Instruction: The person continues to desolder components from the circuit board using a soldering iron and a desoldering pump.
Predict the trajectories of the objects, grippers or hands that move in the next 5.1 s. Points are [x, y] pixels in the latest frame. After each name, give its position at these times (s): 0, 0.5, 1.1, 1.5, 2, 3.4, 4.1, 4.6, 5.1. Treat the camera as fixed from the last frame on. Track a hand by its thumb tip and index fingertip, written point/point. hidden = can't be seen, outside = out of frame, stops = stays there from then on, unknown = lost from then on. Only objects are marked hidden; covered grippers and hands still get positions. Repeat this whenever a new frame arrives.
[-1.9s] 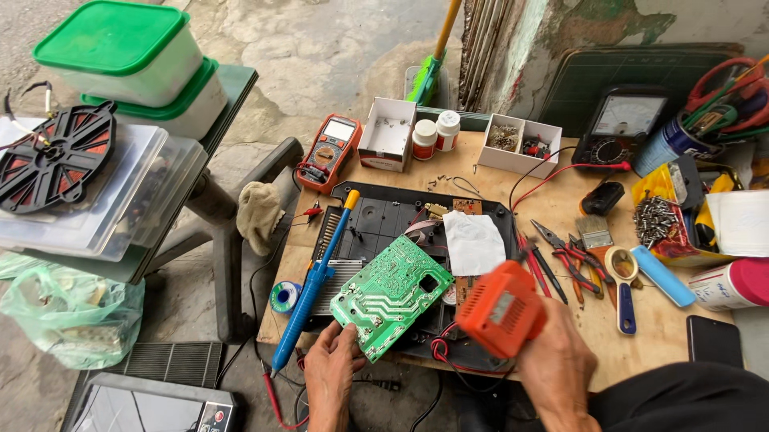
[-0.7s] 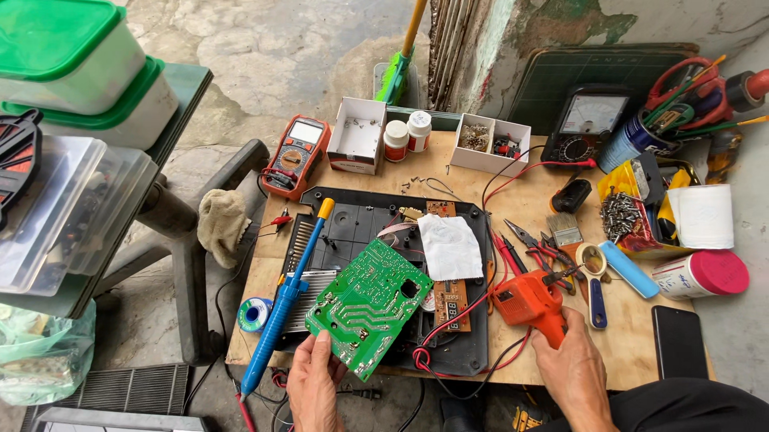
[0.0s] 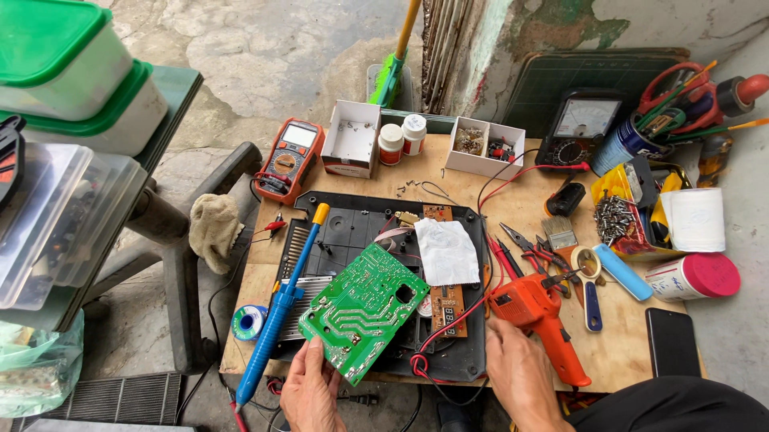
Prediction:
orange soldering gun: [529, 305] [529, 305] [546, 281] stops
knife with orange handle: hidden hidden hidden hidden [487, 256] [357, 313] [359, 327] stops
left hand: [316, 341]/[315, 337] [317, 345]/[310, 340] [314, 346]/[309, 342] [311, 347]/[307, 337] [312, 345]/[308, 335] [302, 326]/[304, 321] [308, 322]/[308, 319] stops
right hand: [491, 334]/[490, 325] [532, 332]/[559, 319] [539, 312]/[583, 286] [488, 308]/[498, 297] [489, 299]/[488, 309] [369, 328]/[362, 309] [368, 337]/[358, 316] stops

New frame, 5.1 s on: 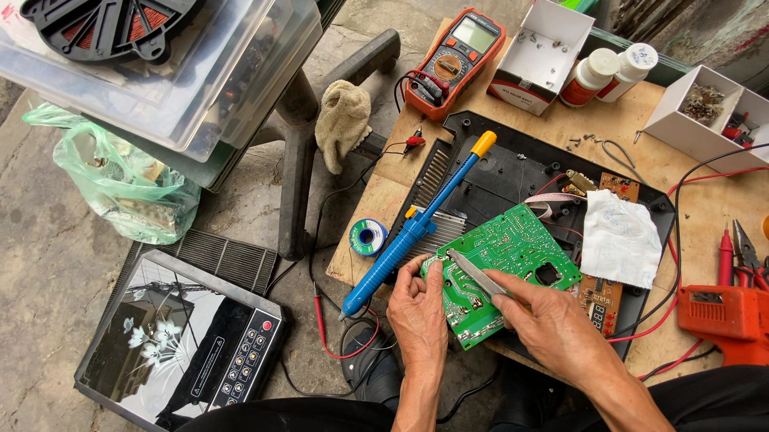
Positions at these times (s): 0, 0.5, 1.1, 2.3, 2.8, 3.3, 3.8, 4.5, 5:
knife with orange handle: [491, 287] [493, 284] [491, 285] [482, 282] [497, 288] [499, 287] [501, 287] [557, 284] [743, 352]
left hand: [438, 264]/[435, 260] [436, 266]/[433, 258] [434, 269]/[428, 264] [435, 269]/[432, 261] [434, 270]/[432, 263] [434, 271]/[425, 264] [433, 272]/[424, 264] [423, 278]/[416, 266] [457, 304]/[456, 280]
right hand: [497, 300]/[481, 273] [501, 298]/[486, 274] [499, 298]/[485, 273] [496, 309]/[483, 274] [504, 301]/[487, 279] [505, 303]/[488, 280] [502, 302]/[482, 278] [545, 305]/[541, 274] [681, 337]/[678, 309]

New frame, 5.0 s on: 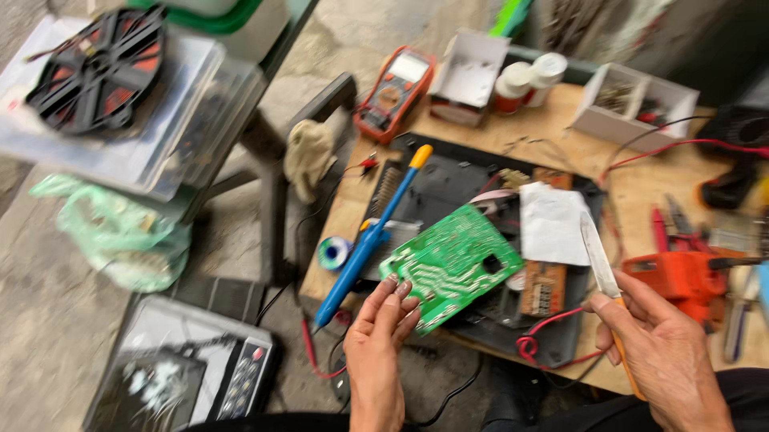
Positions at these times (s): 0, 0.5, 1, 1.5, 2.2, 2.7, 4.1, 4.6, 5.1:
orange soldering gun: [676, 281] [676, 281] [667, 283] [689, 278] [590, 283] [550, 249] [500, 288] [501, 282] [500, 281]
knife with orange handle: [613, 294] [749, 313] [531, 269] stops
white tissue: [554, 224] [554, 213] [633, 248] [578, 291] [560, 214] stops
blue desoldering pump: [371, 238] [371, 238] [371, 238] [371, 238] [371, 238] [371, 238] [294, 236] [291, 267] [306, 262]
left hand: [400, 297]/[403, 279] [560, 239]/[557, 239] [620, 225]/[593, 230] [569, 271]/[570, 270] [542, 299]/[564, 270] [366, 213]/[352, 194] [313, 229]/[281, 198] [307, 255]/[280, 235] [324, 259]/[308, 233]
right hand: [596, 298]/[596, 276] [635, 317]/[644, 298] [683, 317]/[728, 298] [666, 301]/[677, 310] [599, 346]/[589, 305] [501, 288]/[502, 291] [476, 333]/[469, 306] [463, 315]/[474, 314] [462, 311]/[470, 316]

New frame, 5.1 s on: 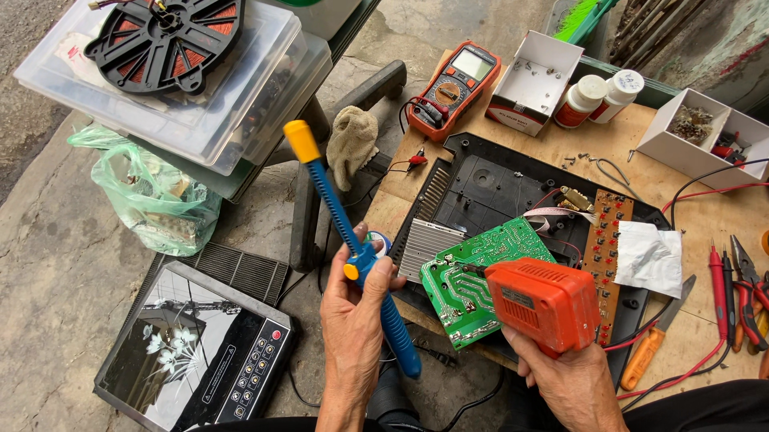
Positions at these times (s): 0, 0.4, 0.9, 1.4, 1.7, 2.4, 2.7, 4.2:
orange soldering gun: [544, 304] [543, 304] [544, 304] [553, 304] [559, 306] [630, 289] [637, 293] [557, 301]
blue desoldering pump: [361, 260] [348, 268] [389, 292] [399, 294] [398, 295] [429, 364] [472, 426] [369, 294]
left hand: [384, 262]/[364, 230] [372, 252]/[361, 234] [414, 282]/[407, 276] [426, 289]/[417, 283] [424, 289]/[416, 281] [442, 378]/[444, 333] [457, 412]/[463, 395] [403, 283]/[386, 261]
right hand: [509, 334]/[515, 339] [508, 334]/[513, 338] [508, 333]/[511, 335] [510, 325]/[507, 346] [513, 326]/[506, 343] [567, 307]/[559, 305] [576, 319]/[559, 313] [520, 331]/[519, 345]

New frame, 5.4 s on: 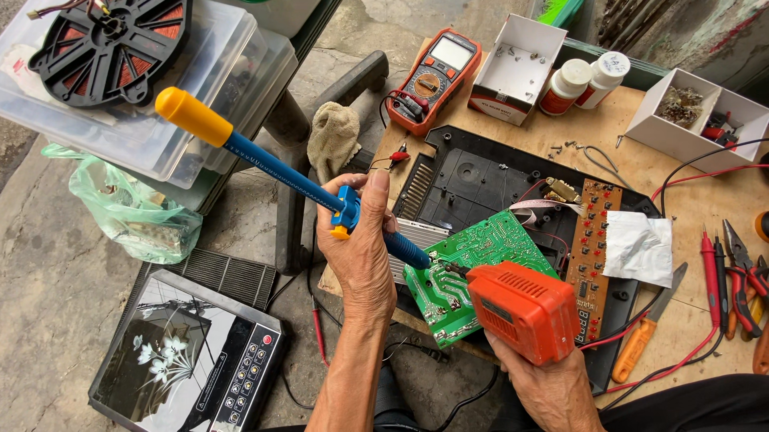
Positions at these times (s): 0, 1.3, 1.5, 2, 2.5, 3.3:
orange soldering gun: [524, 310] [535, 305] [536, 304] stops
blue desoldering pump: [345, 209] [354, 205] [356, 204] [355, 200] [372, 203] [375, 187]
left hand: [378, 176]/[362, 183] [383, 173]/[368, 183] [386, 173]/[371, 183] [382, 170]/[371, 184] [403, 172]/[387, 183] [375, 186]/[385, 164]
right hand: [500, 357]/[495, 326] [496, 333]/[498, 341] [497, 333]/[498, 343] [499, 330]/[499, 347] [499, 330]/[497, 338] [499, 328]/[500, 323]

